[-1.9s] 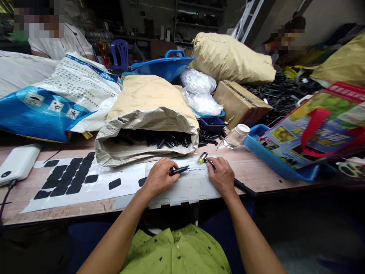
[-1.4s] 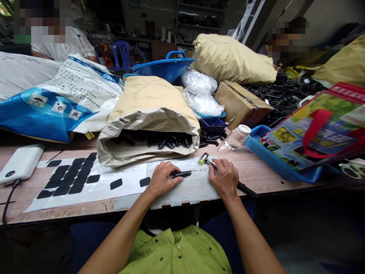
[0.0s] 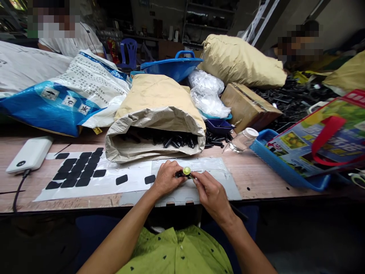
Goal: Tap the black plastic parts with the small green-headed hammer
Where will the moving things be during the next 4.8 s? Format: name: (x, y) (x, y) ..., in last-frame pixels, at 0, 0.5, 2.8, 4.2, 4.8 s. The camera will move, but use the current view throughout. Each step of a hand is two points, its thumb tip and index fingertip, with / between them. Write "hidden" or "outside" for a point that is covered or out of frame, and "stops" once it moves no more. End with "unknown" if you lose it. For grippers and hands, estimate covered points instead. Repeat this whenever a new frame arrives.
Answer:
small green-headed hammer: (196, 180) (221, 165) stops
black plastic part: hidden hidden hidden (189, 168) (188, 176)
left hand: (186, 177)/(185, 175) (185, 178)/(185, 174) (154, 134)/(147, 136) (187, 171)/(187, 167) (187, 179)/(187, 174)
right hand: (198, 180)/(191, 172) (219, 165)/(217, 161) stops

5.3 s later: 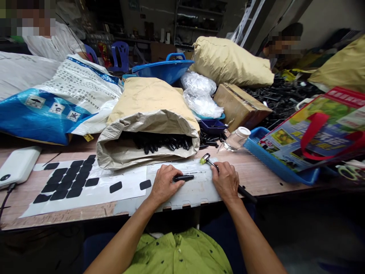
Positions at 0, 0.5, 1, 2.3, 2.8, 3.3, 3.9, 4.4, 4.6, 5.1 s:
small green-headed hammer: (214, 166) (204, 182) (197, 179) (216, 164) (215, 163) (216, 165) (216, 164) (216, 164) (218, 165) (198, 179)
black plastic part: (183, 177) (183, 177) (183, 177) (185, 227) hidden hidden hidden hidden hidden hidden
black plastic part: hidden hidden hidden hidden hidden (139, 143) (182, 175) stops
left hand: (182, 181)/(183, 176) (182, 180)/(183, 176) (182, 181)/(183, 176) (183, 228)/(183, 227) (163, 164)/(163, 167) (141, 147)/(138, 150) (181, 178)/(180, 174) stops
right hand: (214, 167)/(214, 165) (207, 186)/(202, 175) (199, 184)/(193, 173) (214, 165)/(215, 162) (215, 165)/(215, 162) (215, 165)/(215, 162) (215, 165)/(215, 162) (215, 165)/(215, 162) (216, 165)/(215, 161) (200, 181)/(196, 174)

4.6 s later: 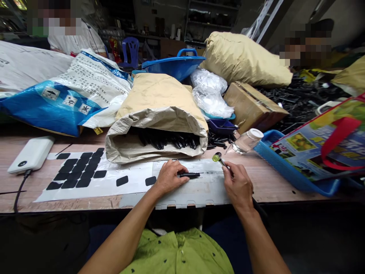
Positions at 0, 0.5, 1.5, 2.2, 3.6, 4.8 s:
small green-headed hammer: (226, 167) (205, 180) (223, 167) (222, 167) (223, 167) (207, 180)
left hand: (187, 178)/(187, 174) (187, 178)/(188, 173) (189, 178)/(188, 174) (180, 239)/(185, 229) (185, 179)/(186, 175) (186, 178)/(187, 174)
right hand: (224, 167)/(222, 163) (207, 182)/(203, 174) (221, 168)/(220, 164) (221, 168)/(221, 164) (221, 168)/(221, 164) (208, 183)/(203, 176)

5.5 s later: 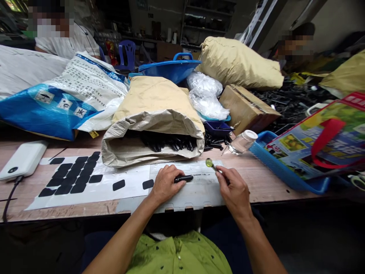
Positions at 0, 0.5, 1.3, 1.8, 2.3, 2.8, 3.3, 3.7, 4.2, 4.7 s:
small green-headed hammer: (219, 171) (220, 169) (219, 168) (219, 169) (219, 169) (220, 169) (211, 173) (204, 181) (209, 174) (220, 169)
black plastic part: (183, 179) (192, 190) hidden hidden hidden hidden hidden hidden hidden hidden
black plastic part: hidden hidden hidden hidden (183, 178) (182, 179) (182, 178) (182, 178) (183, 179) (182, 189)
left hand: (184, 181)/(184, 177) (191, 196)/(192, 190) (171, 157)/(172, 158) (157, 145)/(150, 146) (182, 180)/(182, 177) (184, 181)/(184, 177) (184, 182)/(184, 177) (184, 182)/(184, 177) (184, 182)/(184, 178) (186, 195)/(186, 190)
right hand: (218, 173)/(215, 167) (219, 169)/(218, 165) (219, 170)/(218, 165) (219, 170)/(218, 166) (219, 170)/(218, 166) (218, 170)/(218, 166) (213, 176)/(209, 169) (204, 183)/(200, 176) (210, 176)/(207, 170) (219, 169)/(217, 165)

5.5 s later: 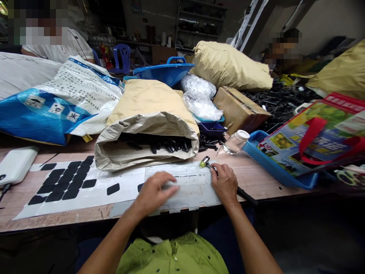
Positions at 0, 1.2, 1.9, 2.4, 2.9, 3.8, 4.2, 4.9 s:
small green-headed hammer: (214, 168) (214, 169) (214, 171) (198, 180) (213, 169) stops
left hand: (177, 187)/(177, 182) (179, 184)/(179, 181) (180, 183)/(179, 179) (180, 182)/(180, 179) (180, 183)/(181, 179) (176, 233)/(176, 227) (145, 147)/(143, 144) (169, 166)/(170, 159)
right hand: (214, 170)/(212, 165) (213, 170)/(213, 166) (213, 173)/(210, 166) (199, 184)/(193, 175) (213, 171)/(209, 165) stops

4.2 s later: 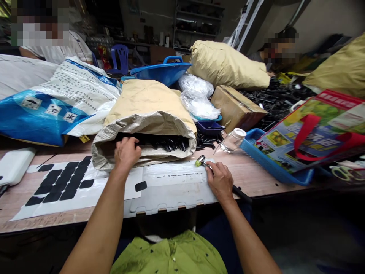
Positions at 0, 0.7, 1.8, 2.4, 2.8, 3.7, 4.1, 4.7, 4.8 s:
small green-headed hammer: (209, 167) (210, 167) (201, 176) (190, 180) (206, 168) (210, 166) stops
black plastic part: hidden (168, 164) (177, 177) (177, 176) (177, 178) (182, 209) hidden hidden hidden
left hand: (142, 146)/(140, 144) (166, 165)/(167, 158) (178, 181)/(179, 176) (178, 180)/(178, 177) (178, 180)/(179, 176) (181, 208)/(182, 206) (178, 233)/(178, 223) (144, 141)/(141, 141) (143, 142)/(138, 143)
right hand: (209, 168)/(207, 163) (209, 168)/(207, 163) (201, 177)/(196, 171) (191, 182)/(185, 174) (206, 170)/(202, 164) (209, 168)/(207, 163) stops

